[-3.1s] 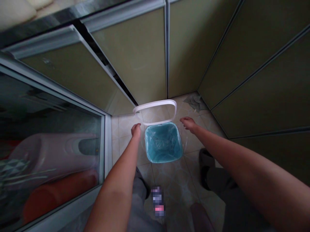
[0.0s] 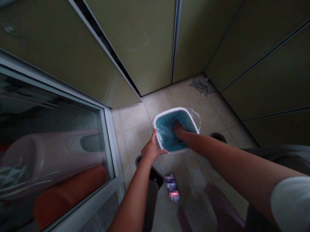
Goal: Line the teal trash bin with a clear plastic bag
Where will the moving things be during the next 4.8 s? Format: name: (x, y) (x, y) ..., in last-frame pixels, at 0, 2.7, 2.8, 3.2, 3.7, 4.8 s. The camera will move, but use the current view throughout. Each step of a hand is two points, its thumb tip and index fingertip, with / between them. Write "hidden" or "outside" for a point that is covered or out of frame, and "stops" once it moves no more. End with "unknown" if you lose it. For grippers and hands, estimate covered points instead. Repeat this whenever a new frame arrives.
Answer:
left hand: (168, 152)/(154, 131) (167, 152)/(154, 130) (168, 152)/(154, 130) (171, 154)/(155, 130) (171, 162)/(165, 150) unknown

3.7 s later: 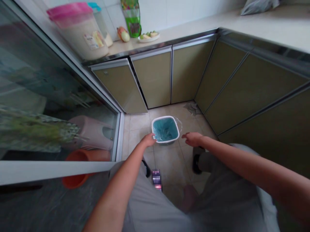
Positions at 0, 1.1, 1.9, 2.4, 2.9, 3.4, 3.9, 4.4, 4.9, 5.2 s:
white hinged bin rim: (165, 130) (165, 130) (165, 130) (165, 130) (166, 129) (165, 128) (161, 120) (159, 108) stops
left hand: (157, 141)/(156, 136) (143, 113)/(110, 86) (156, 128)/(158, 123) (161, 154)/(161, 147) (159, 155)/(160, 144) (156, 156)/(158, 143) (154, 154)/(157, 142) (153, 153)/(156, 143) (153, 150)/(157, 142) (153, 145)/(155, 141)
right hand: (187, 142)/(182, 139) (182, 103)/(199, 70) (174, 121)/(171, 117) (173, 141)/(170, 141) (174, 141)/(170, 140) (173, 138)/(169, 136) (169, 119)/(168, 119) (165, 102)/(162, 98) (165, 105)/(162, 98) (166, 106)/(163, 99)

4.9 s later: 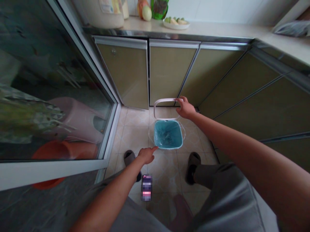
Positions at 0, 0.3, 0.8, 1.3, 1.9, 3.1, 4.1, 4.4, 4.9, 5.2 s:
clear plastic bag: (168, 135) (168, 135) (166, 135) (167, 135) (170, 135) (228, 195) (179, 180) (172, 175) (167, 163) (170, 161)
left hand: (153, 157)/(157, 147) (153, 150)/(156, 145) (148, 136)/(146, 136) (151, 130)/(149, 132) (154, 128)/(153, 129) outside/(150, 214) (152, 161)/(150, 158) (147, 154)/(148, 152) (145, 143)/(146, 138) (150, 143)/(148, 137)
right hand: (177, 109)/(175, 100) (178, 110)/(176, 101) (191, 127)/(190, 127) (185, 130)/(184, 131) (191, 132)/(190, 133) outside (212, 168)/(218, 171) (200, 158)/(202, 157) (195, 146)/(197, 149) (196, 148)/(198, 148)

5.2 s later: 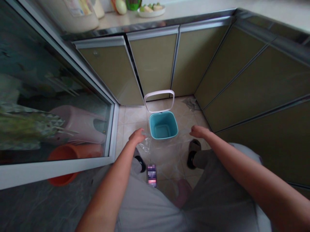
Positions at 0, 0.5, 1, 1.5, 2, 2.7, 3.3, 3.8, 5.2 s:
clear plastic bag: (167, 150) (163, 149) (160, 150) (161, 150) (162, 149) (168, 156) (163, 156) (165, 159) (162, 149)
white hinged bin rim: (159, 101) (159, 101) (159, 103) (160, 120) (162, 125) (164, 128) (164, 128) (164, 128) (163, 125)
left hand: (145, 136)/(144, 130) (144, 132)/(141, 127) (140, 132)/(138, 127) (144, 132)/(141, 128) (145, 132)/(142, 128) (161, 145)/(155, 149) (152, 123)/(146, 133) (122, 58)/(137, 89) (145, 137)/(143, 133)
right hand: (190, 134)/(192, 134) (183, 118)/(185, 117) (165, 94)/(164, 90) (169, 127)/(171, 127) (171, 139)/(171, 138) (185, 145)/(192, 151) (183, 126)/(191, 136) (206, 67)/(194, 93) (168, 139)/(166, 137)

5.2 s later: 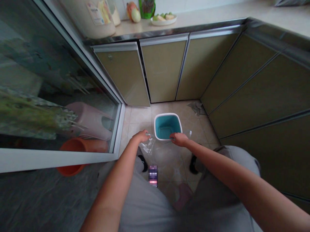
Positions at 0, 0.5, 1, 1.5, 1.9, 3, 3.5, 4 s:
white hinged bin rim: (168, 126) (168, 126) (167, 125) (165, 120) (163, 109) (164, 104) stops
left hand: (150, 137)/(148, 133) (148, 142)/(148, 142) (148, 143)/(145, 145) (150, 141)/(147, 143) (148, 141)/(146, 143) (147, 139)/(148, 140) (144, 139)/(148, 139) (142, 145)/(145, 144)
right hand: (172, 140)/(171, 138) (173, 140)/(171, 140) (174, 137)/(171, 136) (173, 124)/(171, 124) (171, 104)/(169, 103) (173, 96)/(170, 94) (183, 113)/(185, 110) (182, 141)/(185, 143)

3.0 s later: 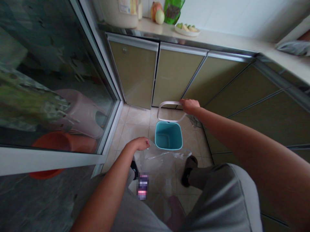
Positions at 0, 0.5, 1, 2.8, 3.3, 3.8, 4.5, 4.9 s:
clear plastic bag: (162, 162) (163, 163) (165, 169) hidden outside (220, 158) (201, 141) (193, 144)
left hand: (149, 146)/(148, 147) (145, 146)/(148, 147) (143, 152)/(145, 151) unknown
right hand: (183, 105)/(179, 103) (190, 125)/(192, 123) (184, 153)/(187, 156) unknown

